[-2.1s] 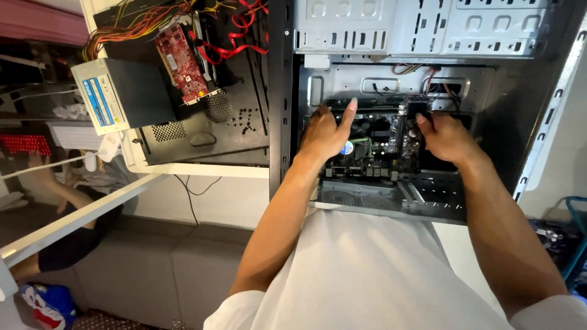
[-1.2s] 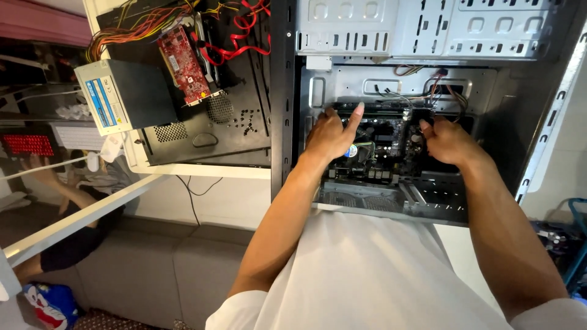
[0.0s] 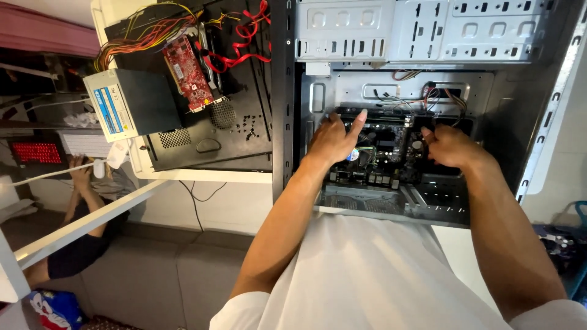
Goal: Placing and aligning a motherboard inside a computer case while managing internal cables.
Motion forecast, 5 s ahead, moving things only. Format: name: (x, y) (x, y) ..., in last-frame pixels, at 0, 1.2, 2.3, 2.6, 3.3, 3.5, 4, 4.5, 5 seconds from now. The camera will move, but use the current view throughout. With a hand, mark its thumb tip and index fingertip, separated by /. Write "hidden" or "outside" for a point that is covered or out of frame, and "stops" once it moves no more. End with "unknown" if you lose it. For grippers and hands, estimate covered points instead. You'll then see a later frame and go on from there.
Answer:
bundle of thin multicolored case wires: (427, 95) (427, 95) (427, 95) (427, 95) (427, 95) (427, 95) (429, 101) (422, 86) (415, 92)
left hand: (363, 113)/(331, 112) (368, 116)/(337, 120) (369, 116)/(333, 115) (368, 117)/(334, 117) (367, 118)/(339, 110) (370, 121)/(341, 109) (375, 117)/(346, 108) (422, 119)/(385, 121) (411, 129)/(387, 103)
right hand: (422, 128)/(429, 144) (419, 132)/(426, 146) (422, 126)/(429, 145) (422, 129)/(428, 147) (421, 132)/(436, 126) (421, 132)/(436, 125) (436, 104)/(441, 104) (423, 102)/(423, 98) (426, 102)/(423, 95)

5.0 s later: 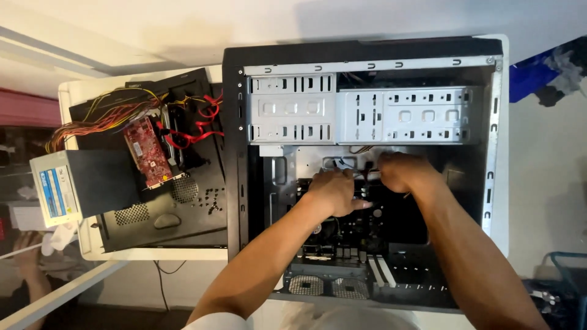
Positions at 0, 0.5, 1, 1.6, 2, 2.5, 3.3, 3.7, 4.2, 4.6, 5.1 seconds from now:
left hand: (369, 205)/(345, 177) (368, 210)/(345, 179) (366, 209)/(345, 180) (366, 210)/(346, 182) (368, 213)/(346, 184) (366, 215)/(344, 187) (366, 216)/(343, 184) (368, 216)/(345, 190) (366, 219)/(342, 195) (365, 224)/(343, 198) (332, 184)/(330, 162)
right hand: (384, 173)/(381, 166) (384, 169)/(378, 155) (383, 166)/(398, 166) (377, 176)/(399, 193) (387, 185)/(394, 184) (384, 182)/(384, 173) (393, 170)/(394, 161) (387, 170)/(395, 163) (382, 165)/(392, 163) (385, 167)/(391, 163) (376, 180)/(386, 156)

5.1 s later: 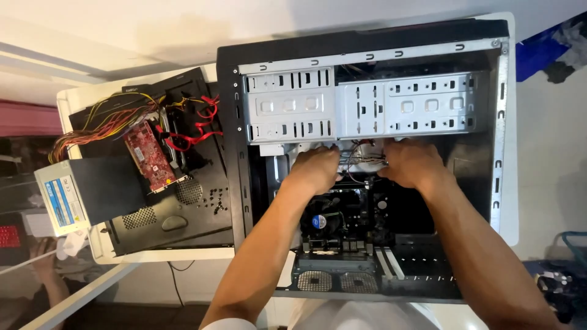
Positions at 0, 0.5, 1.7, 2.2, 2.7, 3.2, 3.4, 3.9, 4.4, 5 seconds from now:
left hand: (335, 178)/(332, 155) (353, 187)/(349, 179) (357, 180)/(349, 178) (348, 175)/(341, 176) (366, 178)/(360, 181) (343, 162)/(337, 162) (344, 162)/(339, 165) (340, 166)/(338, 169) (349, 163)/(347, 160) (337, 166)/(335, 166)
right hand: (380, 171)/(389, 147) (393, 166)/(396, 158) (385, 170)/(384, 166) (384, 170)/(383, 165) (383, 171)/(381, 166) (392, 165)/(395, 164) (389, 167)/(394, 165) (382, 169)/(384, 163) (388, 172)/(384, 164) (387, 168)/(388, 163)

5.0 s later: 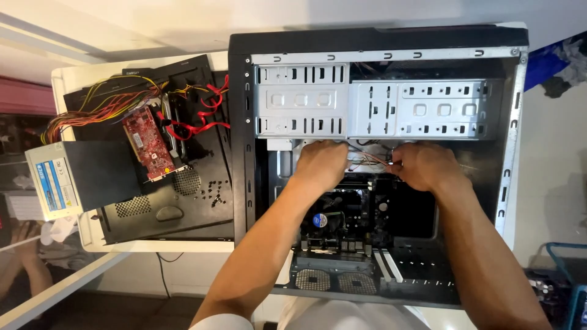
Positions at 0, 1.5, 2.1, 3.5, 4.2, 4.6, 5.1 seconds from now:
left hand: (341, 165)/(338, 165) (346, 162)/(340, 167) (360, 171)/(363, 162) (357, 168)/(359, 164) (354, 179)/(353, 174) (352, 179)/(353, 174) (353, 176)/(356, 165)
right hand: (390, 170)/(391, 165) (387, 175)/(386, 170) (377, 172)/(377, 163) (372, 172)/(371, 170) (376, 168)/(371, 168) (376, 166)/(371, 170) (382, 168)/(378, 170)

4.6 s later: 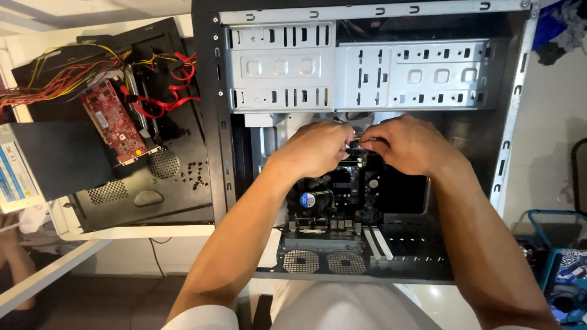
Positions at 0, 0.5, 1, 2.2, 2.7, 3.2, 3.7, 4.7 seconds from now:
bundle of thin multicolored case wires: (357, 140) (359, 139) (366, 135) (374, 119) (364, 123) (380, 121) stops
black-handled screwdriver: hidden hidden hidden (226, 198) (226, 198) (226, 198) (233, 202) (316, 248)
left hand: (342, 157)/(342, 151) (342, 153)/(346, 142) (333, 146)/(337, 133) (350, 156)/(349, 153) (335, 243)/(340, 218) (221, 245)/(213, 243) (243, 229)/(233, 225) (264, 288)/(274, 277)
right hand: (367, 142)/(362, 146) (373, 144)/(368, 146) (385, 143)/(383, 143) (361, 139)/(372, 137) (361, 152)/(359, 143) unknown

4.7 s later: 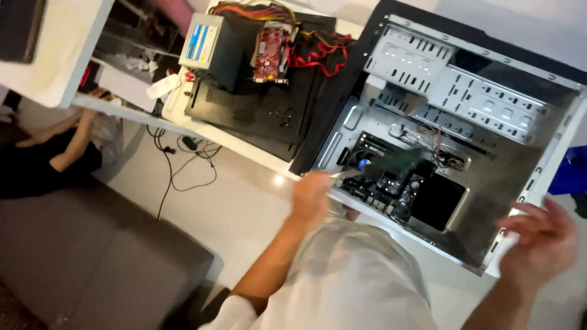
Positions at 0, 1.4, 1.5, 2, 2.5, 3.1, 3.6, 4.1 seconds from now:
black-handled screwdriver: (378, 167) (494, 235) (494, 235) (490, 234) (488, 233) stops
small screw: hidden hidden hidden hidden (280, 120) (272, 116) (271, 119) (269, 123)
left hand: (322, 184)/(331, 182) (283, 129)/(276, 125) (284, 128)/(280, 122) (283, 124)/(274, 115) (280, 121)/(279, 118) (273, 115)/(274, 119) (270, 119)/(271, 119) (272, 122)/(278, 130)
right hand: (560, 240)/(540, 204) (553, 219)/(545, 215) (553, 219)/(544, 215) (549, 217)/(541, 212) (549, 216)/(542, 210) (547, 218)/(539, 214) stops

